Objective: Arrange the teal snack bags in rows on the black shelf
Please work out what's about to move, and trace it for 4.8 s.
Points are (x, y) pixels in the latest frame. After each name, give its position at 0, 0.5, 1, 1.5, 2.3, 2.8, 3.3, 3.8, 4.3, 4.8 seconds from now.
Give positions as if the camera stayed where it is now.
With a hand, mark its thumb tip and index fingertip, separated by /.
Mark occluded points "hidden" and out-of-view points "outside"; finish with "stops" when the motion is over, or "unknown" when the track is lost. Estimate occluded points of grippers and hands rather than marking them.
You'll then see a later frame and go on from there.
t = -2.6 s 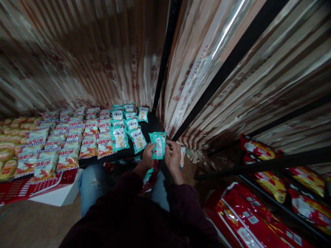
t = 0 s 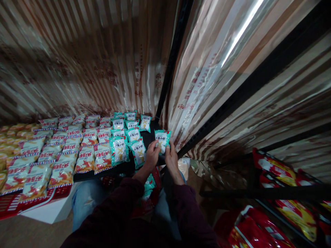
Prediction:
teal snack bag: (162, 142) (157, 136) (152, 132) (150, 132) (149, 131) (149, 131) (149, 130) stops
left hand: (158, 148)/(158, 140) (157, 142)/(155, 136) (156, 135)/(153, 132) (153, 134)/(149, 132) (154, 133)/(150, 131) (152, 132)/(151, 131) (154, 136)/(150, 131) (153, 136)/(150, 131) (152, 135)/(150, 130) (151, 132)/(149, 129)
right hand: (168, 146)/(168, 141) (160, 138)/(161, 136) (155, 135)/(154, 134) (153, 136)/(152, 134) (152, 131)/(152, 131) (151, 129)/(150, 131) (152, 127)/(152, 129) (151, 127)/(151, 129) (151, 127)/(151, 128) (149, 126)/(150, 125)

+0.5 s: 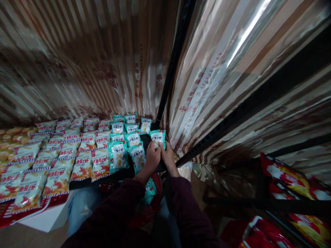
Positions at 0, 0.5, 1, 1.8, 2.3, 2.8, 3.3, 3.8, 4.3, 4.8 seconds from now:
teal snack bag: (158, 141) (152, 136) (150, 136) (149, 135) (149, 134) (149, 134) (148, 134) stops
left hand: (157, 147)/(156, 140) (156, 140)/(154, 136) (153, 139)/(149, 136) (154, 138)/(151, 135) (152, 137)/(152, 135) (154, 141)/(150, 135) (153, 140)/(150, 134) (153, 140)/(150, 134) (151, 136)/(150, 133) (151, 136)/(151, 132)
right hand: (161, 143)/(162, 141) (156, 139)/(155, 138) (154, 140)/(152, 138) (153, 135)/(153, 135) (151, 133)/(150, 134) (152, 131)/(152, 133) (151, 131)/(151, 133) (151, 130)/(152, 131) (150, 130)/(151, 128) (149, 131)/(151, 129)

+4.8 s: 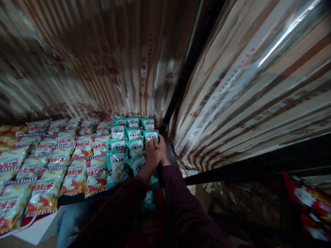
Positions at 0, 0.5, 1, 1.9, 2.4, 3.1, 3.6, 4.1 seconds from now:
teal snack bag: (139, 167) (139, 167) (138, 171) (135, 168) stops
left hand: (156, 144)/(156, 139) (161, 146)/(156, 140) (150, 172)/(151, 160) (140, 167)/(140, 155) (138, 164)/(138, 154) (142, 167)/(140, 156) stops
right hand: (154, 137)/(156, 135) (161, 144)/(162, 139) (156, 161)/(153, 156) (146, 155)/(144, 148) (142, 152)/(140, 147) (142, 142)/(141, 136) (139, 136)/(139, 132) (138, 137)/(139, 132)

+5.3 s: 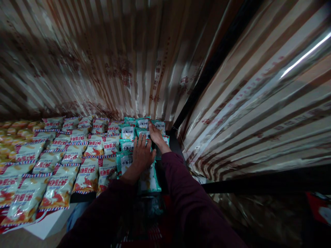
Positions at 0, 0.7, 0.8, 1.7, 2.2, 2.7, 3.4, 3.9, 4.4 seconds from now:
teal snack bag: (165, 143) (165, 143) (165, 143) (162, 144) stops
left hand: (154, 150)/(151, 140) (168, 170)/(164, 155) (169, 171)/(166, 155) (169, 162)/(169, 153) (168, 160)/(167, 151) (169, 160)/(168, 152) (167, 158)/(166, 149) (166, 157)/(165, 149) (168, 164)/(167, 154)
right hand: (149, 123)/(146, 122) (170, 134)/(171, 132) (170, 134)/(170, 131) (165, 131)/(165, 128) (162, 132)/(163, 128) (167, 139)/(166, 139) (166, 135)/(166, 132) (164, 134)/(164, 131) (170, 142)/(169, 137)

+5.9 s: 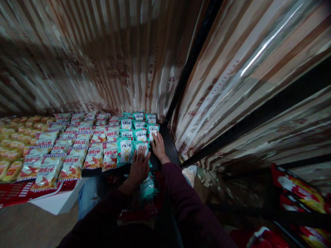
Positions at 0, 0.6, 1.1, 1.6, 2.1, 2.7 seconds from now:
left hand: (148, 164)/(151, 153) (146, 163)/(147, 150) (132, 162)/(131, 150) (133, 159)/(130, 148) stops
right hand: (152, 141)/(152, 134) (148, 153)/(148, 144) (143, 154)/(149, 143) (144, 153)/(149, 143) (143, 153)/(147, 143) (141, 153)/(148, 143)

